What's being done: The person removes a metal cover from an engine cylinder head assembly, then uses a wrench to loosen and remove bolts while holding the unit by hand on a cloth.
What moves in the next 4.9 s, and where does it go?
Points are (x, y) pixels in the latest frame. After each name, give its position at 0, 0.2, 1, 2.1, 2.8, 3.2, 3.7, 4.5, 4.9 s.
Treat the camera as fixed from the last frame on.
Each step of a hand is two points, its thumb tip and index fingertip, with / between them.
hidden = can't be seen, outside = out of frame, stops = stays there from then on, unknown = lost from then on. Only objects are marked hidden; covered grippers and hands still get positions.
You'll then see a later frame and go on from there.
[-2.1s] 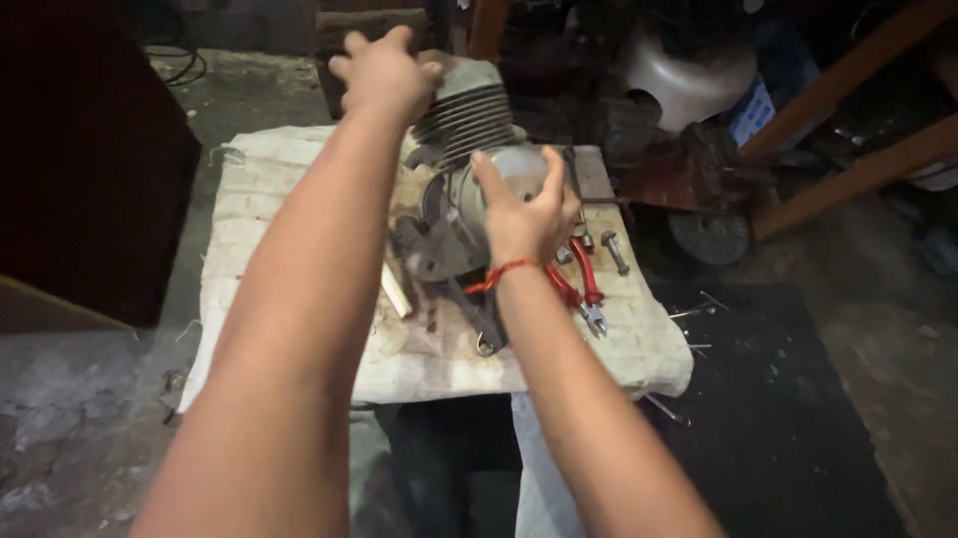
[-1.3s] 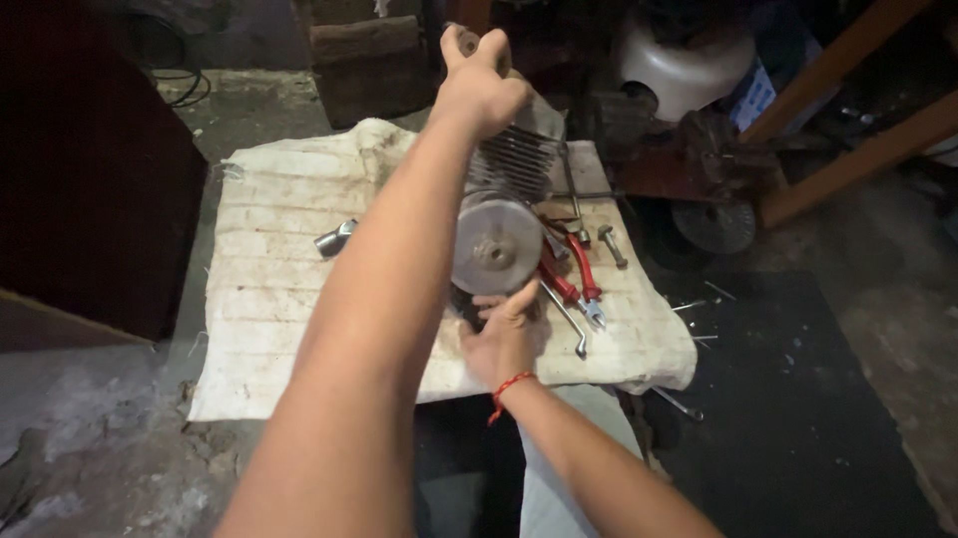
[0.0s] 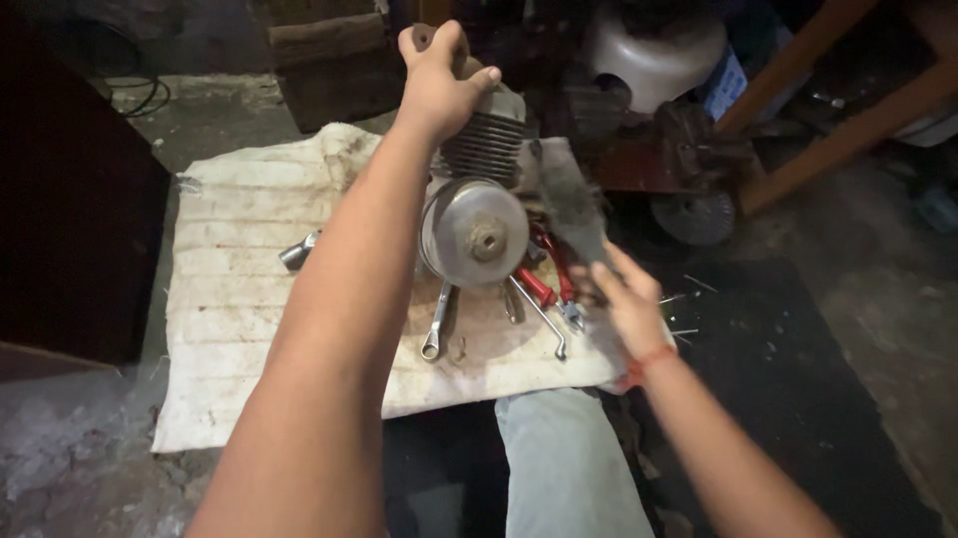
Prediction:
small finned metal engine assembly: (476, 187) (475, 194) (392, 186) (389, 195) (383, 194) (395, 196) (418, 198) (431, 196) (427, 196)
flat dark metal cover: (572, 214) (534, 194) (528, 206) stops
silver double-ended ring wrench: (539, 315) (539, 315) (539, 315) (518, 291) (520, 287) (520, 287) (527, 289) (532, 290) (534, 276)
left hand: (493, 77)/(462, 50) (492, 79)/(463, 48) (386, 112)/(391, 73) (378, 93)/(375, 98) (356, 131)/(382, 93) (370, 129)/(397, 89) (370, 131)/(388, 105) (374, 126)/(389, 110) (371, 131)/(386, 113)
right hand: (597, 270)/(596, 243) (537, 236)/(549, 210) (421, 273)/(405, 243) (490, 257)/(488, 247) (419, 160)/(401, 146) (432, 160)/(429, 141) (432, 159)/(437, 137) (532, 292)/(530, 276) (535, 278)/(535, 267)

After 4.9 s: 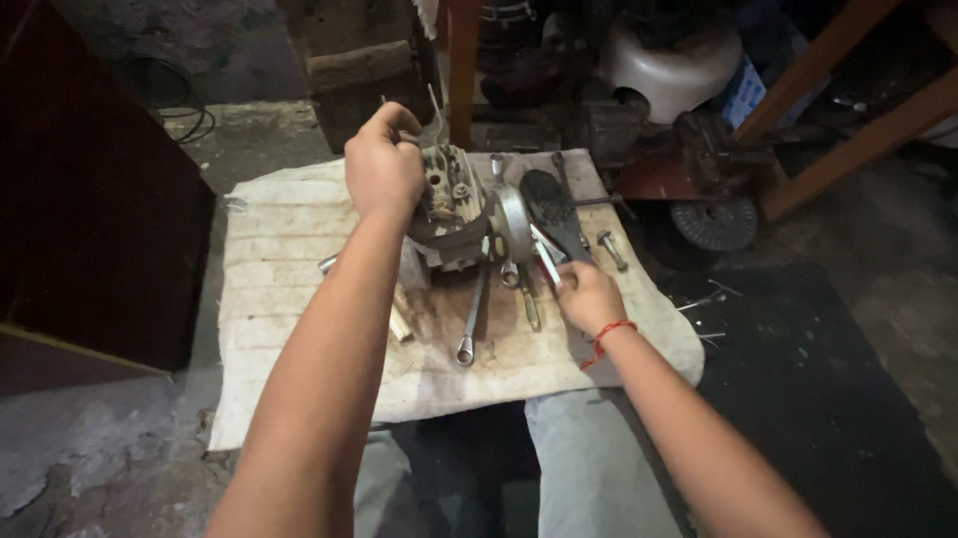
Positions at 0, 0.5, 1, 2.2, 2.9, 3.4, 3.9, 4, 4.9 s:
silver double-ended ring wrench: (558, 282) (562, 260) (494, 266) (457, 270) (450, 267) (522, 253) (558, 248) (552, 237) (438, 266)
right hand: (560, 285)/(559, 273) (562, 261)/(560, 241) (489, 244)/(477, 245) (459, 234)/(446, 239) (452, 237)/(434, 233) (509, 232)/(495, 237) (567, 264)/(528, 214) (539, 243)/(521, 215) (448, 227)/(429, 247)

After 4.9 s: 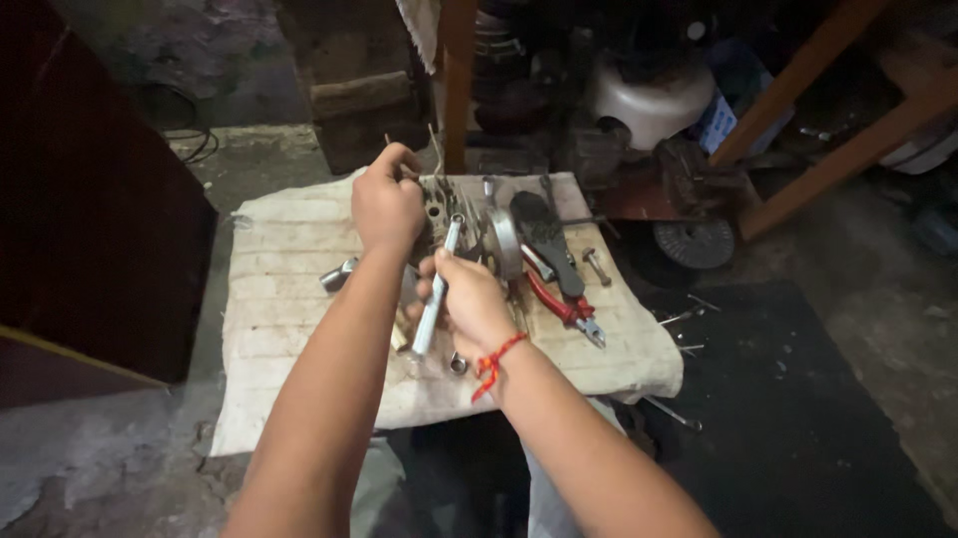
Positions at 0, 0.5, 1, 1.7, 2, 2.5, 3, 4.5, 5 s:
silver double-ended ring wrench: (439, 287) (456, 295) (453, 289) (473, 281) (465, 282) stops
left hand: (403, 181)/(415, 163) (400, 182)/(415, 163) (398, 177)/(377, 133) (406, 174)/(410, 173) (440, 139)/(367, 151) (439, 167)/(369, 130) (438, 168)/(369, 131) (446, 166)/(374, 142) (449, 158)/(379, 136)
right hand: (444, 250)/(427, 268) (452, 257)/(440, 280) (444, 248)/(433, 270) (442, 296)/(460, 267) (439, 283)/(458, 260) (436, 288)/(454, 260) (441, 293)/(456, 260) (450, 252)/(443, 263) (460, 246)/(445, 261)

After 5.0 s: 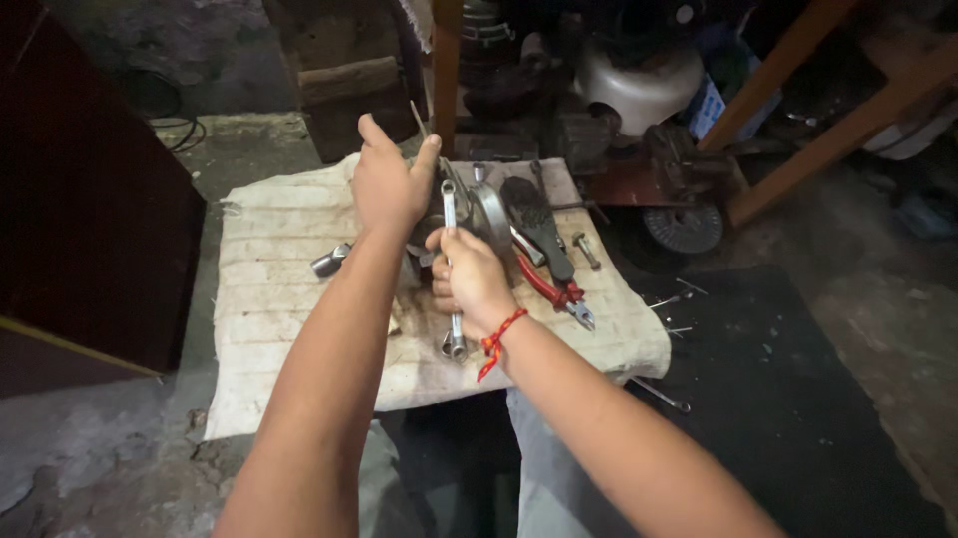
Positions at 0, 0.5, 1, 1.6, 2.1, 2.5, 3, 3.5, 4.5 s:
silver double-ended ring wrench: (452, 266) (428, 267) (422, 266) (460, 273) (462, 272) (457, 264) (458, 268) (471, 269) (513, 209)
left hand: (437, 140)/(365, 118) (437, 141)/(362, 116) (443, 151)/(362, 118) (441, 157)/(364, 120) (441, 152)/(370, 142) (431, 149)/(377, 129) (433, 149)/(379, 131) stops
right hand: (450, 229)/(435, 244) (430, 226)/(416, 240) (423, 223)/(418, 241) (448, 238)/(441, 247) (443, 267)/(446, 268) (429, 304)/(443, 271) (433, 317)/(442, 275) (467, 318)/(465, 280) (506, 201)/(496, 226)

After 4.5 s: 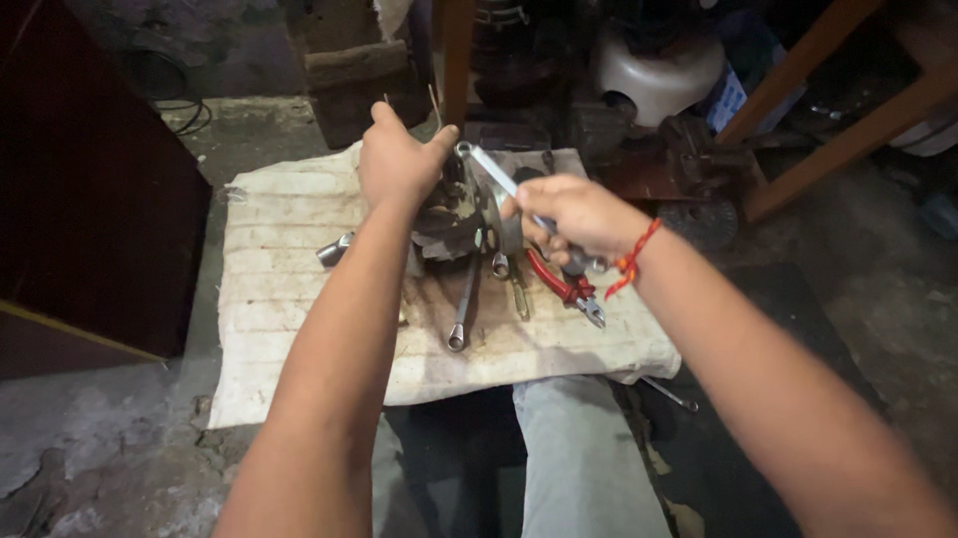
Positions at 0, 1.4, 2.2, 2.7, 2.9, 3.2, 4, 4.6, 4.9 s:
silver double-ended ring wrench: (527, 205) (449, 258) (461, 260) (476, 261) (483, 258) (490, 255) (527, 219) (526, 197) (524, 174)
right hand: (520, 196)/(509, 221) (439, 235)/(429, 231) (448, 242)/(436, 241) (459, 244)/(448, 248) (467, 245)/(454, 247) (474, 244)/(461, 248) (519, 221)/(505, 230) (499, 201)/(520, 207) (501, 189)/(521, 171)

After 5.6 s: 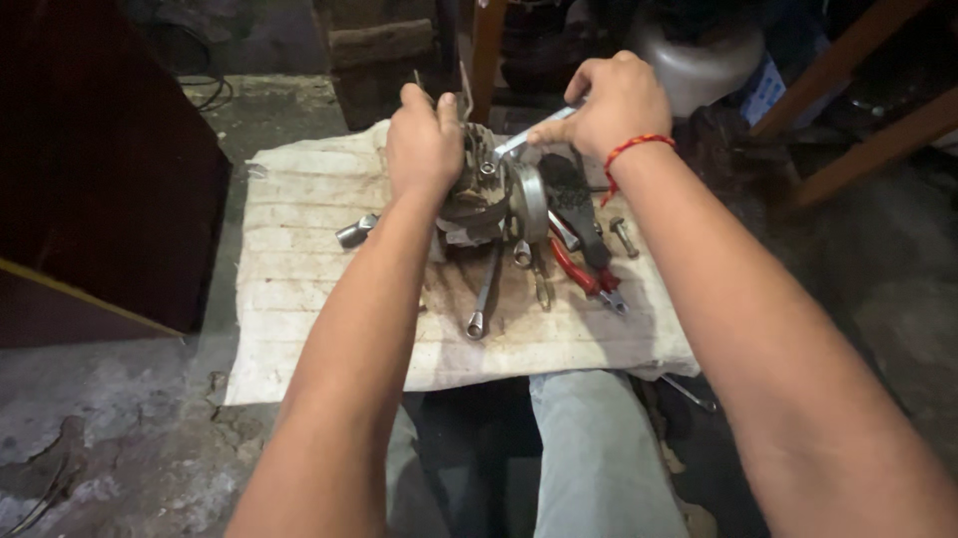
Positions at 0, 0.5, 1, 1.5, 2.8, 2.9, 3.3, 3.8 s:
silver double-ended ring wrench: (549, 126) (539, 106) (484, 95) (475, 94) (562, 178) (538, 192) (552, 246) (513, 239)
left hand: (448, 94)/(424, 109) (450, 95)/(427, 109) (450, 94)/(429, 108) (449, 96)/(429, 111) (442, 78)/(433, 100) (439, 78)/(434, 99) (435, 77)/(445, 92) (431, 71)/(443, 92)
right hand: (533, 143)/(578, 101) (525, 137)/(554, 87) (493, 122)/(472, 75) (469, 89)/(474, 79) (544, 175)/(538, 198) (535, 198)/(525, 221) (540, 223)/(518, 240) (505, 196)/(491, 211)

